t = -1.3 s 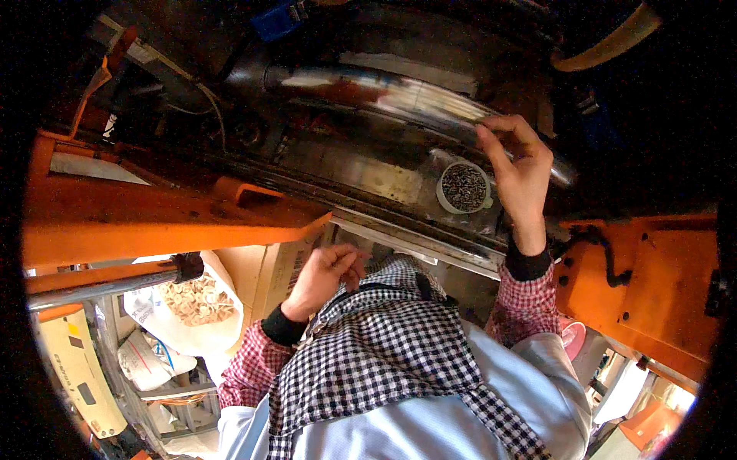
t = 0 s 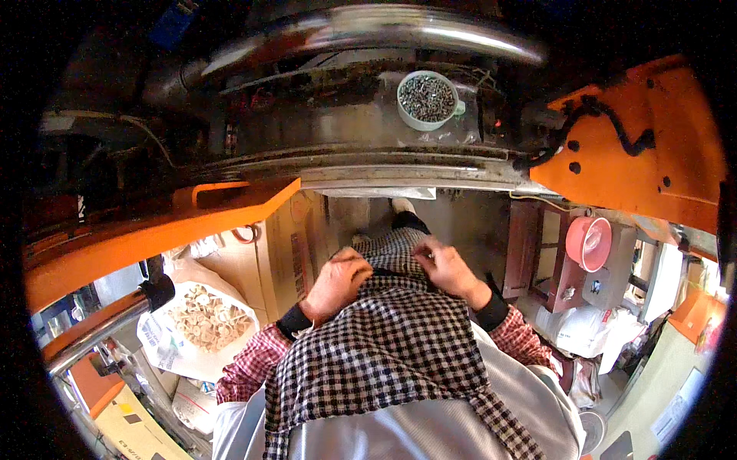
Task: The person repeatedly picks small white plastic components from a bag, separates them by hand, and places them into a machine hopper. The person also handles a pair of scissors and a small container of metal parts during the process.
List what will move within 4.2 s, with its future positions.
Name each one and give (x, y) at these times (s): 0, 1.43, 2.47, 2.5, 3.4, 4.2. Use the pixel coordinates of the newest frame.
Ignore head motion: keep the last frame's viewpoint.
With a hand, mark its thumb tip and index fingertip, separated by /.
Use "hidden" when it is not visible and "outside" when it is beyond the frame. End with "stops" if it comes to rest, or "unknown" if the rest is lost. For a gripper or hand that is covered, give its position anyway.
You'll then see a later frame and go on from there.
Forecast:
left hand: (370, 275)/(368, 269) (389, 268)/(391, 268) (389, 254)/(394, 252) (389, 254)/(394, 252) (375, 277)/(371, 275) (340, 241)/(332, 241)
right hand: (420, 257)/(421, 250) (406, 279)/(406, 270) (409, 259)/(411, 247) (409, 258)/(410, 247) (404, 234)/(406, 226) (392, 232)/(392, 224)

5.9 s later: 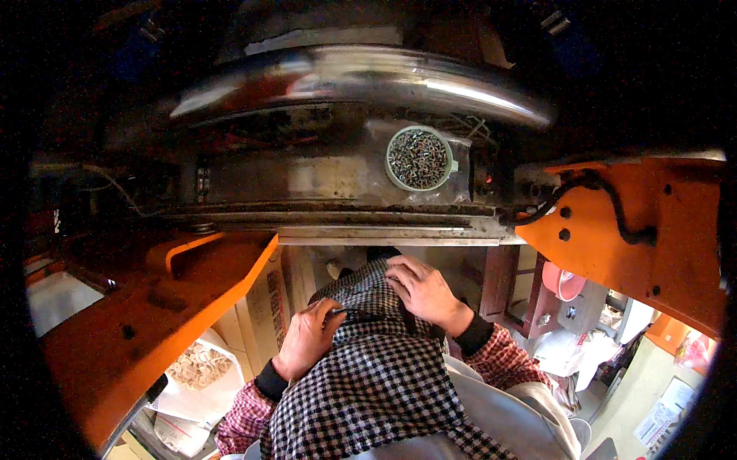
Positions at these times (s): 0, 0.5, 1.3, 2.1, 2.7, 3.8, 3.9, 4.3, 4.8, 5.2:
small metal pin: (389, 279) (412, 258) (401, 98) hidden hidden hidden hidden hidden hidden hidden
small metal pin: hidden hidden hidden hidden hidden hidden hidden (420, 164) (423, 158) (338, 13)
left hand: (343, 317)/(336, 308) (346, 316)/(339, 306) (321, 323)/(330, 318) (306, 321)/(322, 318) (304, 316)/(319, 307) (328, 312)/(346, 307) (330, 312)/(347, 306) (332, 318)/(350, 309) (331, 324)/(350, 316) (322, 318)/(339, 311)
right hand: (392, 283)/(392, 275) (416, 261)/(417, 254) (411, 110)/(415, 99) unknown

